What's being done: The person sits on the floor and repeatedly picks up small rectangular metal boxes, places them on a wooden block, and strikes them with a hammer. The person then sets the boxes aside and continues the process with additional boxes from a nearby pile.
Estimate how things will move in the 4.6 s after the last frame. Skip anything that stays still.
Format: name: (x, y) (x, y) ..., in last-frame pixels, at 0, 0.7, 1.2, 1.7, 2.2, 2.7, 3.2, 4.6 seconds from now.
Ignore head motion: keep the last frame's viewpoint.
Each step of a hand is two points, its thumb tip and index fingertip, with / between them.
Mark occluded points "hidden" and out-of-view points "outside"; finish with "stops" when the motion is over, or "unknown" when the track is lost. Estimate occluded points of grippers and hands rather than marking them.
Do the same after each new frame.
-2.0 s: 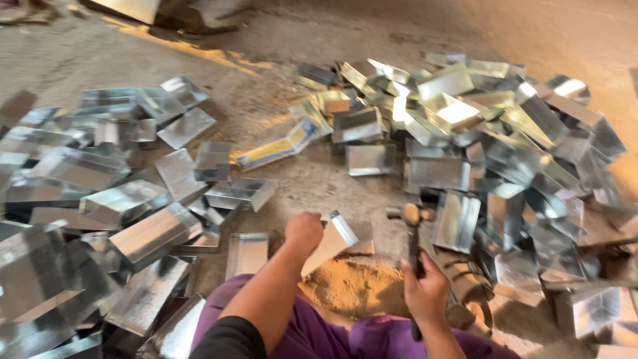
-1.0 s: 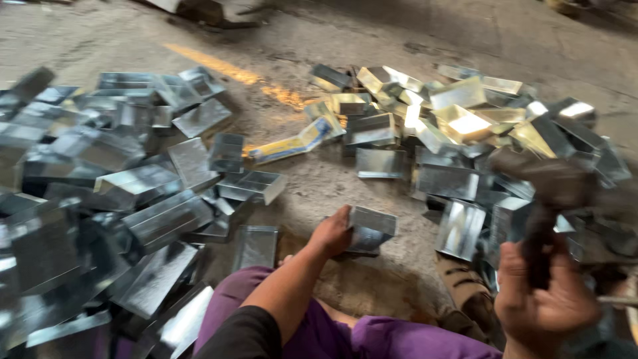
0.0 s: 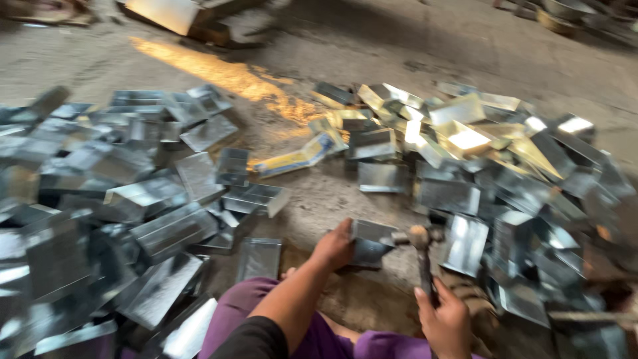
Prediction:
ball-peen hammer: (424, 261) (437, 240) (379, 225) (430, 295) (411, 308) (406, 260) (407, 269) (431, 263)
rectangular sheet-metal box: (371, 242) (375, 245) (370, 240) (373, 237) (347, 252) (343, 243) (338, 247) (333, 246)
left hand: (352, 240)/(350, 221) (353, 241)/(353, 225) (354, 236)/(353, 220) (354, 232)/(355, 219) (346, 234)/(353, 233) (363, 247)/(361, 224) (347, 264)/(346, 226) (338, 240)/(322, 227)
right hand: (417, 289)/(425, 276) (433, 267)/(446, 248) (392, 245)/(395, 228) (421, 305)/(420, 306) (403, 306)/(405, 310) (405, 283)/(413, 266) (397, 284)/(398, 281) (424, 284)/(432, 269)

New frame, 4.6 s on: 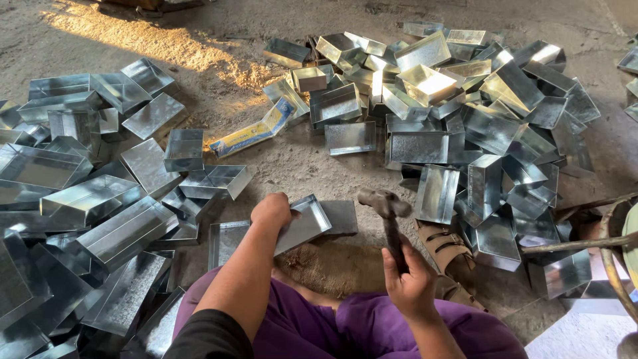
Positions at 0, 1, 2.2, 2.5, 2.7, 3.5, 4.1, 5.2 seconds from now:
ball-peen hammer: (391, 229) (362, 235) (397, 221) (545, 240) (401, 176) (380, 215) (386, 215) (357, 217)
rectangular sheet-metal box: (297, 224) (295, 227) (331, 210) (337, 211) (336, 210) (307, 211) (313, 214) (294, 220)
left hand: (300, 218)/(283, 207) (294, 215)/(286, 208) (312, 209)/(310, 185) (317, 204)/(318, 187) (316, 204)/(319, 194) (313, 208)/(324, 203) (312, 206)/(313, 186) (302, 214)/(284, 197)
right hand: (386, 252)/(392, 236) (368, 256)/(374, 237) (400, 248)/(409, 230) (469, 233)/(466, 227) (387, 209)/(387, 203) (380, 236)/(382, 229) (385, 237)/(389, 228) (367, 233)/(370, 225)

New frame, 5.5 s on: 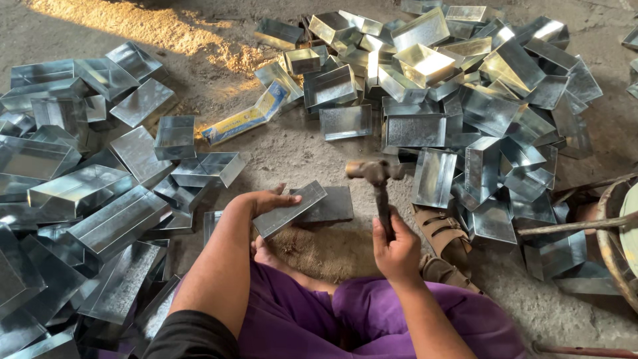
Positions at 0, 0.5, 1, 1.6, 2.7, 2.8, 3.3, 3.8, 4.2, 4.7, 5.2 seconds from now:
ball-peen hammer: (382, 197) (367, 205) (350, 213) (371, 201) (403, 200) (397, 199) (479, 152) (394, 173) (385, 190) (380, 222) (352, 261)
rectangular sheet-metal box: (291, 208) (302, 198) (304, 198) (303, 198) (332, 198) (331, 199) (323, 194) (330, 192) (309, 204) stops
left hand: (299, 202)/(281, 184) (305, 226)/(298, 172) (309, 226)/(301, 174) (318, 227)/(299, 172) (327, 231)/(315, 176) (326, 232)/(314, 178) (321, 226)/(308, 174) (325, 226)/(313, 167) (306, 236)/(316, 179) (307, 236)/(317, 181) (307, 234)/(309, 178)
right hand: (375, 223)/(378, 210) (370, 228)/(378, 212) (353, 232)/(360, 215) (370, 224)/(377, 212) (400, 229)/(414, 210) (396, 229)/(410, 208) (439, 195)/(449, 173) (390, 196)/(399, 184) (382, 211)/(385, 200) (376, 235)/(375, 225) (356, 266)/(351, 262)

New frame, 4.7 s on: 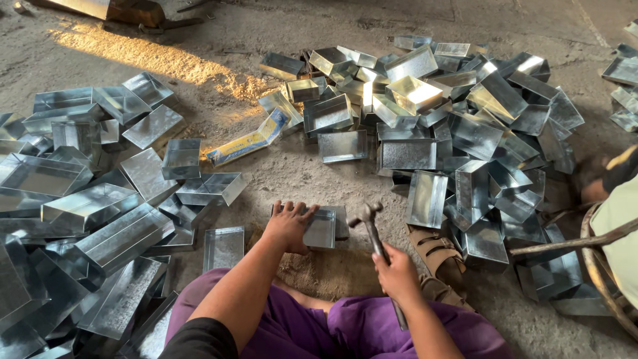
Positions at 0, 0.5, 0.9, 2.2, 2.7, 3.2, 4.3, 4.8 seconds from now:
ball-peen hammer: (377, 244) (350, 284) hidden hidden (349, 279) (348, 280) (348, 281) (376, 244)
rectangular sheet-metal box: (309, 226) (306, 225) (386, 279) hidden hidden hidden hidden hidden
rectangular sheet-metal box: (122, 296) (122, 296) (122, 296) (163, 324) (135, 283) (304, 202) (309, 221) (299, 214)
left hand: (305, 257)/(316, 203) (305, 255)/(309, 200) (361, 291)/(404, 244) (162, 332)/(143, 310) (149, 300)/(144, 295) (281, 216)/(282, 213) (313, 250)/(307, 196) (298, 242)/(297, 193)
right hand: (373, 257)/(372, 248) (354, 289)/(349, 285) (352, 297)/(345, 277) unknown

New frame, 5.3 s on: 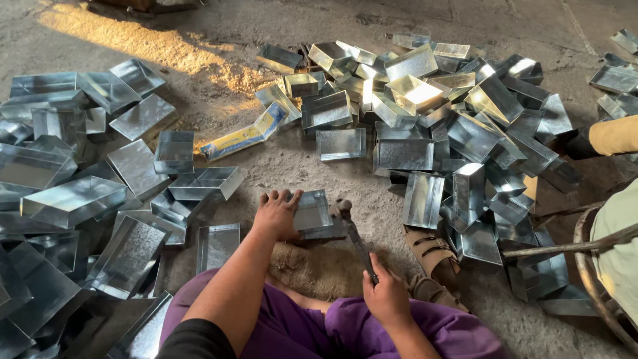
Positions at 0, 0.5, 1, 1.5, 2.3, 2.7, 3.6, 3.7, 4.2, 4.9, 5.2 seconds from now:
ball-peen hammer: (357, 239) (359, 237) (360, 240) (360, 247) (367, 232) (368, 229) (352, 197) (378, 201) (360, 230) (370, 234) (366, 238)
rectangular sheet-metal box: (304, 211) (305, 211) (307, 213) (307, 224) (300, 212) (301, 212) (325, 211) (324, 209) (299, 213) (307, 223) (308, 222)
left hand: (300, 239)/(299, 188) (300, 241)/(299, 189) (305, 246)/(300, 191) (297, 206)/(309, 201) (304, 207)/(311, 200) (305, 210)/(311, 200) (306, 206)/(308, 196) (305, 203)/(311, 191) (304, 210)/(311, 203) (303, 213)/(302, 207) (320, 236)/(305, 196)
right hand: (366, 273)/(372, 251) (368, 271)/(374, 252) (369, 275)/(375, 255) (368, 281)/(374, 261) (369, 262)/(380, 251) (372, 262)/(379, 253) (359, 237)/(362, 224) (378, 245)/(380, 237) (370, 261)/(377, 248) (368, 261)/(372, 248) (365, 264)/(367, 251)

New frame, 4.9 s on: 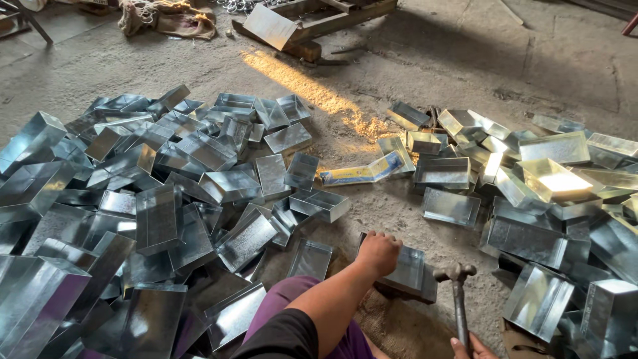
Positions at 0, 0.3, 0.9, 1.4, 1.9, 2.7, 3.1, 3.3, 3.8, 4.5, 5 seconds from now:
ball-peen hammer: (460, 304) (453, 307) (460, 309) (480, 302) (464, 299) (468, 294) (522, 310) (465, 294) (481, 291) (448, 299) (458, 311)
rectangular sheet-metal box: (397, 265) (399, 264) (369, 269) (374, 263) (409, 243) (415, 245) (377, 263) (376, 262) (393, 258) (389, 259) (385, 265)
left hand: (397, 254)/(397, 248) (408, 282)/(403, 238) (398, 285)/(394, 239) (389, 258)/(367, 236) (402, 275)/(394, 214) (410, 277)/(405, 221) (389, 263)/(378, 238) (385, 260)/(375, 242) (383, 282)/(401, 238) (412, 270)/(398, 233) (365, 257)/(381, 223)
right hand: (450, 333)/(457, 321) (444, 334)/(449, 322) (451, 336)/(460, 328) (466, 336)/(469, 329) (462, 336)/(474, 328) (477, 344)/(477, 334) (509, 356)/(498, 344) (463, 335)/(459, 338) (477, 334)/(470, 342) (453, 334)/(459, 332) (449, 333)/(449, 341)

